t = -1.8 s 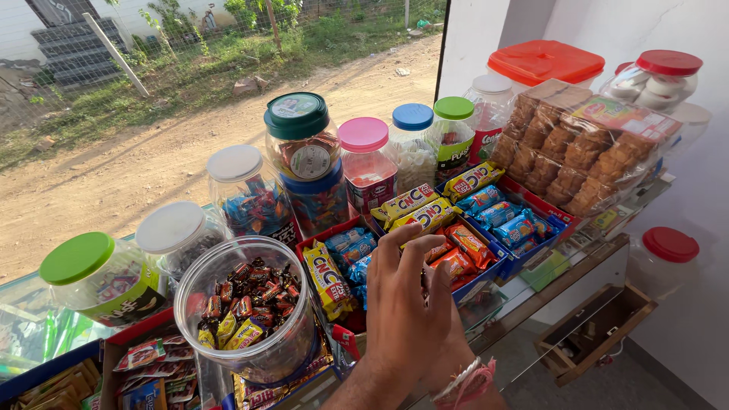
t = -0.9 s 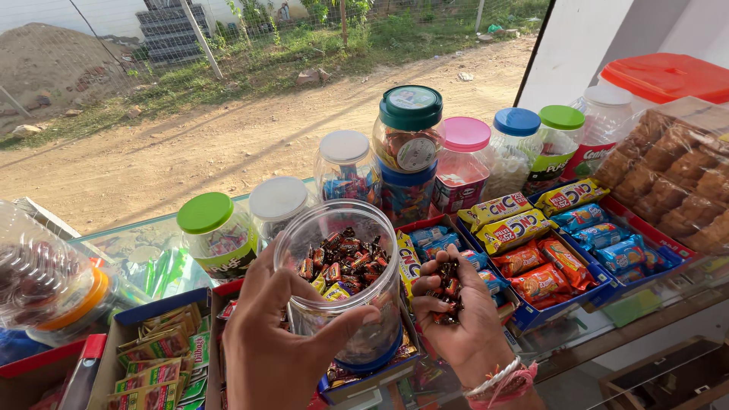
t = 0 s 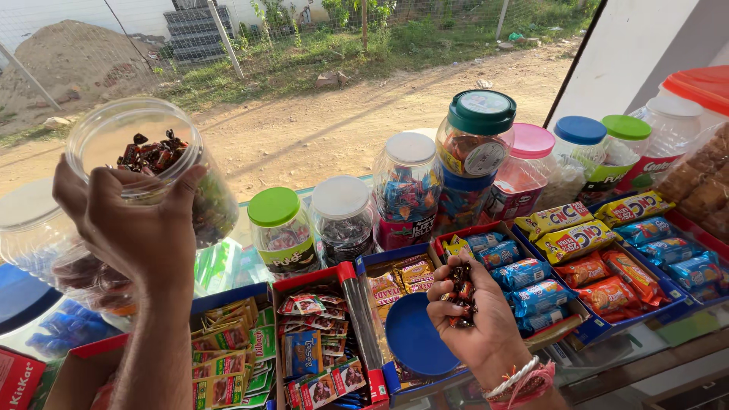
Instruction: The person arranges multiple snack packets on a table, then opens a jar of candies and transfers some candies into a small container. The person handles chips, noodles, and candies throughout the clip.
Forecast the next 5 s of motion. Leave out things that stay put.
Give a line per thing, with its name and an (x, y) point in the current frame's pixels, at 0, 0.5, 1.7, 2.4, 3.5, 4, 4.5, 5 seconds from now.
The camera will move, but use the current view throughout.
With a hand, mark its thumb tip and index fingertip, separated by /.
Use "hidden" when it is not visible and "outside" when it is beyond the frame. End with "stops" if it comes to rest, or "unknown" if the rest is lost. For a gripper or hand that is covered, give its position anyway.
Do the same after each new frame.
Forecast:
wide clear jar of toffees: (154, 177) (213, 234) (203, 252) stops
handful of brown wrapped toffees: (460, 295) (457, 307) (418, 332) (413, 326) stops
ribbed clear plastic jar: (63, 253) (63, 253) (63, 253) (63, 253) (63, 253) (63, 253) (63, 253) (114, 225)
white round jar lid: (25, 203) (25, 203) (25, 203) (25, 203) (25, 203) (25, 203) (25, 203) (80, 188)
left hand: (200, 182)/(146, 192) (243, 231)/(210, 243) (408, 380)/(400, 278) (405, 372)/(405, 296) (389, 346)/(369, 289) (311, 339)/(285, 290) (276, 310)/(247, 258) (158, 221)/(5, 207)
right hand: (467, 254)/(459, 263) (466, 267)/(457, 277) (416, 276)/(404, 293) (441, 302)/(423, 284) (396, 299)/(396, 257) (301, 320)/(292, 265) (268, 300)/(263, 254) (202, 271)/(202, 223)

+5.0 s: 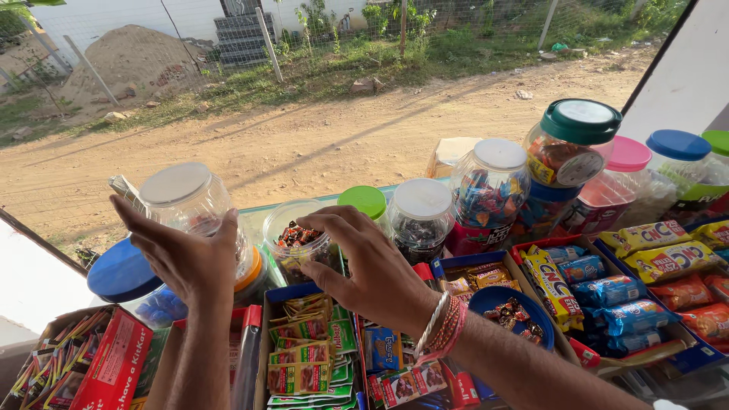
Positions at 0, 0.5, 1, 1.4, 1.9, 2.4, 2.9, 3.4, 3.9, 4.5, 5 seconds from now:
ribbed clear plastic jar: (196, 219) (324, 267) (451, 275) (446, 268) (448, 276) (446, 272) (448, 279) (441, 283) (450, 286) (428, 277) (428, 280)
white round jar lid: (174, 182) (335, 208) (522, 264) (537, 272) (528, 269) (565, 256) (580, 266) stops
small foil-topped jelly cup: hidden hidden hidden hidden hidden hidden hidden hidden hidden (544, 267) (518, 295)
left hand: (234, 216)/(109, 198) (354, 290)/(260, 193) (475, 330)/(467, 212) (477, 328)/(493, 227) (464, 326)/(478, 223) (454, 323)/(464, 218) (457, 333)/(471, 230) (459, 341)/(484, 245) (464, 343)/(490, 247) (436, 333)/(439, 239) (435, 334)/(438, 239)
right hand: (304, 269)/(302, 221) (423, 252)/(428, 194) (486, 292)/(500, 214) (511, 309)/(509, 224) (532, 322)/(500, 285) (550, 273)/(581, 254) (566, 258)/(568, 239) (507, 307)/(482, 285) (504, 310)/(494, 293) (537, 265)/(535, 262) (513, 294)/(513, 282)

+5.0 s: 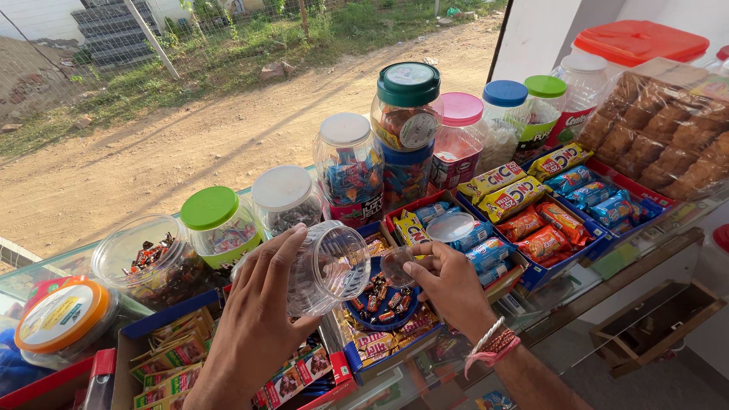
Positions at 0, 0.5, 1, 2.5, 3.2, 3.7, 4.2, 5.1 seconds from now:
ribbed clear plastic jar: (308, 271) (307, 272) (308, 274) (303, 275) (298, 278) (285, 288) (282, 312) (335, 218)
white round jar lid: (450, 227) (450, 227) (450, 227) (430, 229) (358, 261) (331, 277) (319, 295) (382, 169)
left hand: (323, 322)/(301, 230) (324, 320)/(297, 230) (326, 323)/(299, 233) (321, 320)/(293, 234) (321, 325)/(297, 238) (311, 330)/(286, 246) (303, 349)/(276, 256) (322, 253)/(268, 199)
right hand: (407, 265)/(410, 252) (412, 263)/(417, 255) (410, 263)/(420, 263) (427, 251)/(447, 245) (362, 304)/(347, 221) (337, 320)/(307, 248) (331, 337)/(289, 279) (347, 204)/(362, 134)

